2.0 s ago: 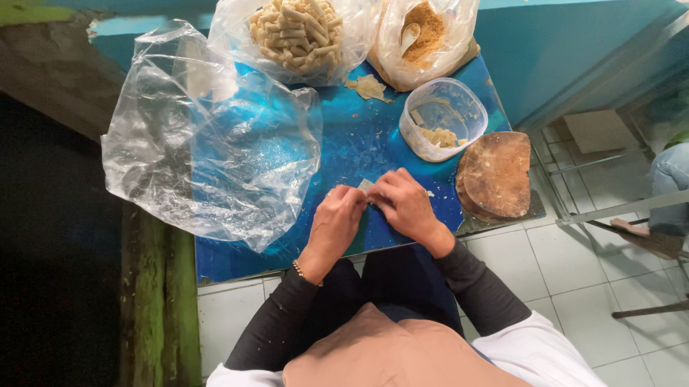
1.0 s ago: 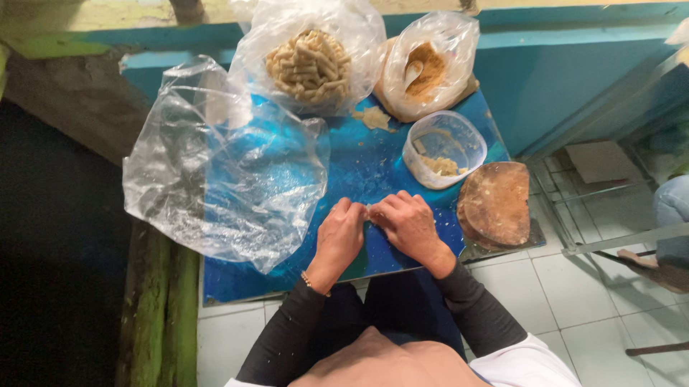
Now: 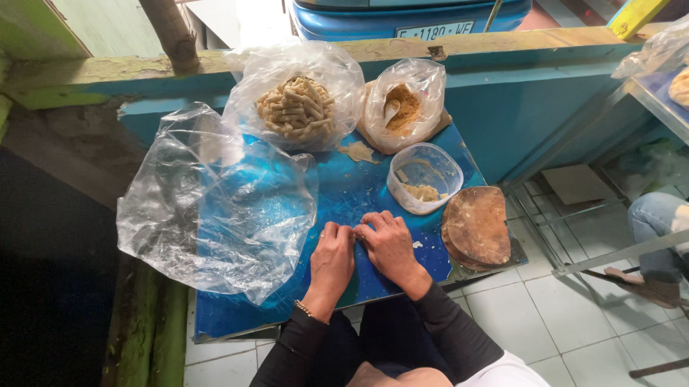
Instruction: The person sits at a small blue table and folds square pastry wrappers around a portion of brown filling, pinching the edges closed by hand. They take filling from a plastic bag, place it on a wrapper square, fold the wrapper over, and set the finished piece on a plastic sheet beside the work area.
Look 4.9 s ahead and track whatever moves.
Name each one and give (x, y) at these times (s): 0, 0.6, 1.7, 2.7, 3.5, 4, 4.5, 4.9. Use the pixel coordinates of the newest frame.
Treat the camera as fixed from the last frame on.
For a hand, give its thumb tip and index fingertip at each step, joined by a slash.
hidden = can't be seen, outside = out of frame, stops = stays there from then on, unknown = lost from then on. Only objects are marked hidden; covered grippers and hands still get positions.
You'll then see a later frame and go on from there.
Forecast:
rolled pastry wrapper: (354, 232) (393, 125) hidden hidden hidden hidden hidden hidden
torn pastry wrapper scrap: (357, 152) (357, 152) (357, 152) (364, 169) (358, 189) (367, 218) (358, 222) (359, 205)
left hand: (351, 238)/(350, 234) (362, 236)/(357, 227) (342, 149)/(345, 146) (289, 268)/(285, 236) (335, 293)/(332, 277) (346, 203)/(349, 193) (339, 228)/(341, 224) (341, 210)/(342, 207)
right hand: (359, 236)/(357, 230) (379, 122)/(378, 116) (391, 203)/(380, 178) (363, 155)/(354, 154) (361, 182)/(357, 181) (379, 210)/(372, 205) (362, 227)/(359, 212) (360, 205)/(359, 198)

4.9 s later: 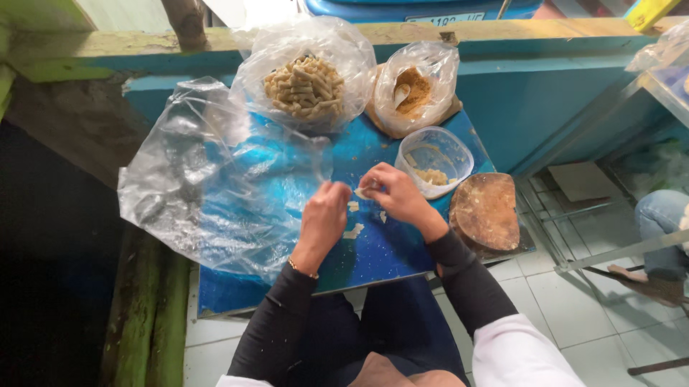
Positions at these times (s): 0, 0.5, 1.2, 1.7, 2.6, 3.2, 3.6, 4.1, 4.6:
torn pastry wrapper scrap: (364, 192) (363, 194) (344, 202) (369, 189) (349, 172) (344, 170) (330, 164) (349, 180) (349, 178)
left hand: (346, 196)/(346, 194) (325, 195)/(328, 193) (273, 206)/(273, 205) (362, 179)/(359, 179) (348, 172)/(355, 170) (349, 178)/(352, 176) (329, 163)/(334, 158) (348, 182)/(352, 175) (352, 177)/(352, 176)
right hand: (365, 192)/(364, 185) (356, 194)/(354, 187) (353, 204)/(351, 198) (374, 192)/(372, 181) (353, 173)/(350, 166) (355, 175)/(352, 168) (369, 170)/(368, 157) (359, 179)/(359, 165) (352, 185)/(352, 170)

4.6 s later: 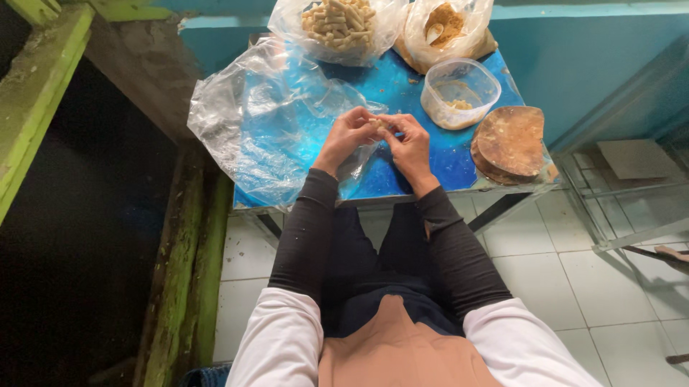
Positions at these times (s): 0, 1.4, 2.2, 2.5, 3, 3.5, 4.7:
left hand: (379, 119)/(379, 120) (375, 110)/(378, 107) (377, 113)/(381, 109) (372, 110)/(381, 112) (372, 113)/(376, 112) (369, 115)/(369, 107) (369, 115)/(367, 112)
right hand: (379, 129)/(380, 113) (390, 109)/(387, 104) (386, 116)/(384, 106) (385, 119)/(384, 108) (379, 122)/(379, 109) (370, 125)/(372, 109) (370, 123)/(372, 112)

